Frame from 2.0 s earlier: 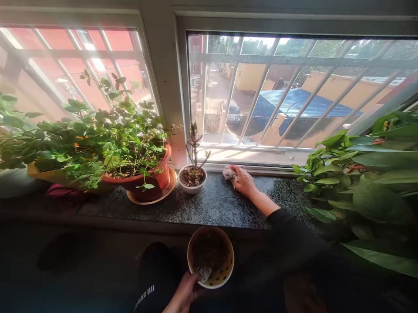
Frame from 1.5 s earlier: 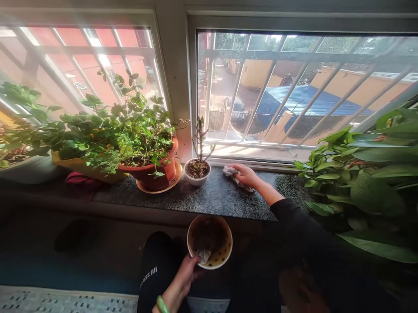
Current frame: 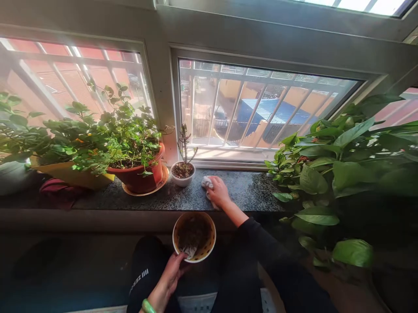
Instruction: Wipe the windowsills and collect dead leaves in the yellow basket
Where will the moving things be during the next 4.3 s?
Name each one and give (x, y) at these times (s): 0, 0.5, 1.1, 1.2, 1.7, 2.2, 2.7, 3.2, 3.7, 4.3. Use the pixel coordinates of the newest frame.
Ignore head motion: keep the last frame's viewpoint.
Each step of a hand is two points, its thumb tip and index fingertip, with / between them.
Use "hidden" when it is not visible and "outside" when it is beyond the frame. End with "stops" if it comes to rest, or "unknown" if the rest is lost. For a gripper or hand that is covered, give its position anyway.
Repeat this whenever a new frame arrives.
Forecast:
yellow perforated basket: (194, 237) (197, 240) (197, 242) (197, 243) (198, 242) (197, 241) (198, 241) (200, 241) (200, 238) (206, 237)
whitish cleaning cloth: (209, 186) (240, 197) (256, 192) (258, 191) (228, 191) (225, 195) (207, 191) (264, 199) (263, 185) (207, 181)
left hand: (186, 254)/(186, 251) (189, 262)/(189, 257) (190, 263)/(188, 260) (190, 263)/(188, 259) (190, 263)/(189, 258) (190, 263)/(189, 259) (191, 262)/(190, 258) (194, 259)/(193, 255) (195, 253)/(195, 249) (198, 254)/(198, 250)
right hand: (208, 186)/(206, 180) (240, 187)/(235, 188) (267, 177)/(260, 169) (266, 173)/(258, 166) (248, 167)/(242, 162) (231, 177)/(230, 169) (205, 194)/(210, 179) (265, 201)/(265, 194) (260, 170)/(266, 169) (206, 185)/(209, 174)

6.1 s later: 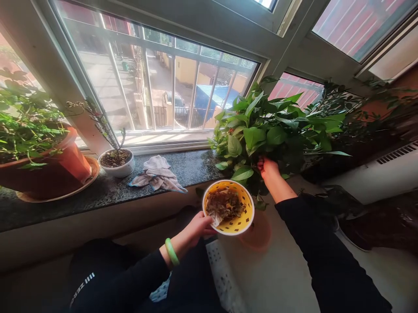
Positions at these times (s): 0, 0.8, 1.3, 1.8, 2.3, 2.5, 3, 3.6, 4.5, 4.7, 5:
yellow perforated basket: (229, 207) (222, 199) (221, 199) (219, 198) (219, 199) (221, 201) (222, 199) (223, 200) stops
left hand: (214, 223)/(218, 218) (214, 215)/(216, 209) (211, 215)/(212, 209) (209, 214)/(210, 209) (211, 215)/(211, 209) (211, 217)/(213, 211) (213, 215)/(213, 210) (211, 217)/(212, 211) stops
right hand: (259, 151)/(262, 158) (223, 192)/(221, 196) (258, 157)/(253, 153) (246, 155)/(247, 155) (264, 160)/(260, 158) (245, 178)/(238, 177) (226, 188)/(222, 189) (265, 165)/(265, 157) (272, 155)/(278, 154) (275, 152)/(276, 152) (272, 158)/(274, 159)

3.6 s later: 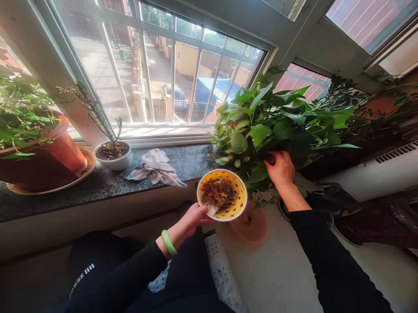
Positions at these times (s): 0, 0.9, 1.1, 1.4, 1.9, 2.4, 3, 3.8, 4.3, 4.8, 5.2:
left hand: (210, 212)/(211, 206) (210, 213)/(211, 206) (211, 213)/(213, 206) (212, 214)/(212, 207) (213, 213)/(215, 208) (212, 213)/(214, 207) (212, 213)/(214, 207) (212, 214)/(215, 209) (213, 212)/(215, 207) (214, 210)/(217, 204) (216, 207)/(220, 203)
right hand: (266, 160)/(267, 152) (274, 150)/(280, 149) (276, 147)/(278, 147) (273, 153)/(275, 154) (239, 165)/(234, 168) (263, 148)/(267, 151) (271, 142)/(268, 142) (262, 141)/(265, 137) unknown

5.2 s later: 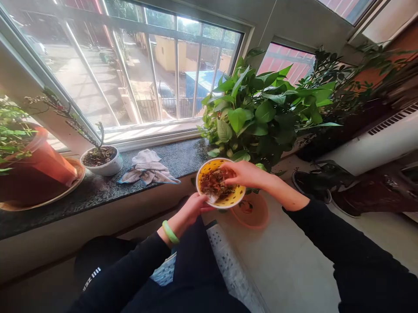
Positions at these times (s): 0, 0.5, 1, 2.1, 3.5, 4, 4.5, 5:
yellow perforated basket: (221, 183) (219, 181) (218, 181) (219, 183) (206, 185) (202, 177) (199, 164) (190, 150)
small brown dead leaf: hidden hidden hidden hidden hidden (221, 120) (204, 133) (183, 143)
left hand: (210, 199)/(214, 195) (208, 197)/(211, 193) (206, 197)/(209, 192) (207, 200)/(209, 195) (195, 203)/(200, 198) (191, 195)/(195, 191) (188, 181)/(191, 177) (178, 159)/(178, 159)
right hand: (225, 183)/(219, 172) (230, 157)/(227, 161) (269, 128)/(261, 123) (262, 129)/(260, 130) (218, 113)/(216, 115) (224, 117)/(224, 119) (202, 128)/(197, 131) (186, 138)/(182, 139)

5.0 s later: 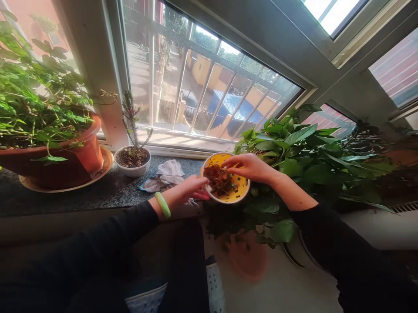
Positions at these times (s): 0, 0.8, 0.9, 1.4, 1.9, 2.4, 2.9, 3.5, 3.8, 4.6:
clump of reddish-brown dead leaves: hidden (272, 155) (272, 155) (272, 155) (273, 154) (278, 152) (261, 145) hidden hidden hidden
small brown dead leaf: hidden hidden hidden hidden hidden hidden hidden hidden (265, 139) (268, 128)
left hand: (210, 183)/(209, 183) (215, 171)/(208, 181) stops
right hand: (229, 168)/(223, 166) (277, 157)/(277, 150) (277, 157)/(277, 149) (279, 158)/(274, 150) (278, 157)/(272, 153) (282, 151)/(278, 146) (259, 144)/(259, 139) (263, 134)/(255, 135) (265, 141)/(260, 137) (268, 125)/(265, 127)

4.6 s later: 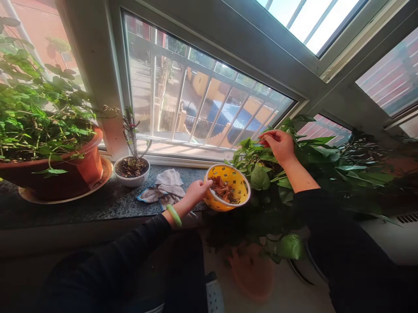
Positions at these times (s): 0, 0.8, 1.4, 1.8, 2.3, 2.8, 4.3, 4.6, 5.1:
right hand: (263, 135)/(261, 137) (282, 160)/(273, 160) (275, 160)/(273, 161) (274, 161)/(272, 161) (275, 159)/(274, 161) (273, 154)/(271, 155) (272, 157)/(269, 158) (271, 158)/(267, 156) (257, 162)/(255, 163)

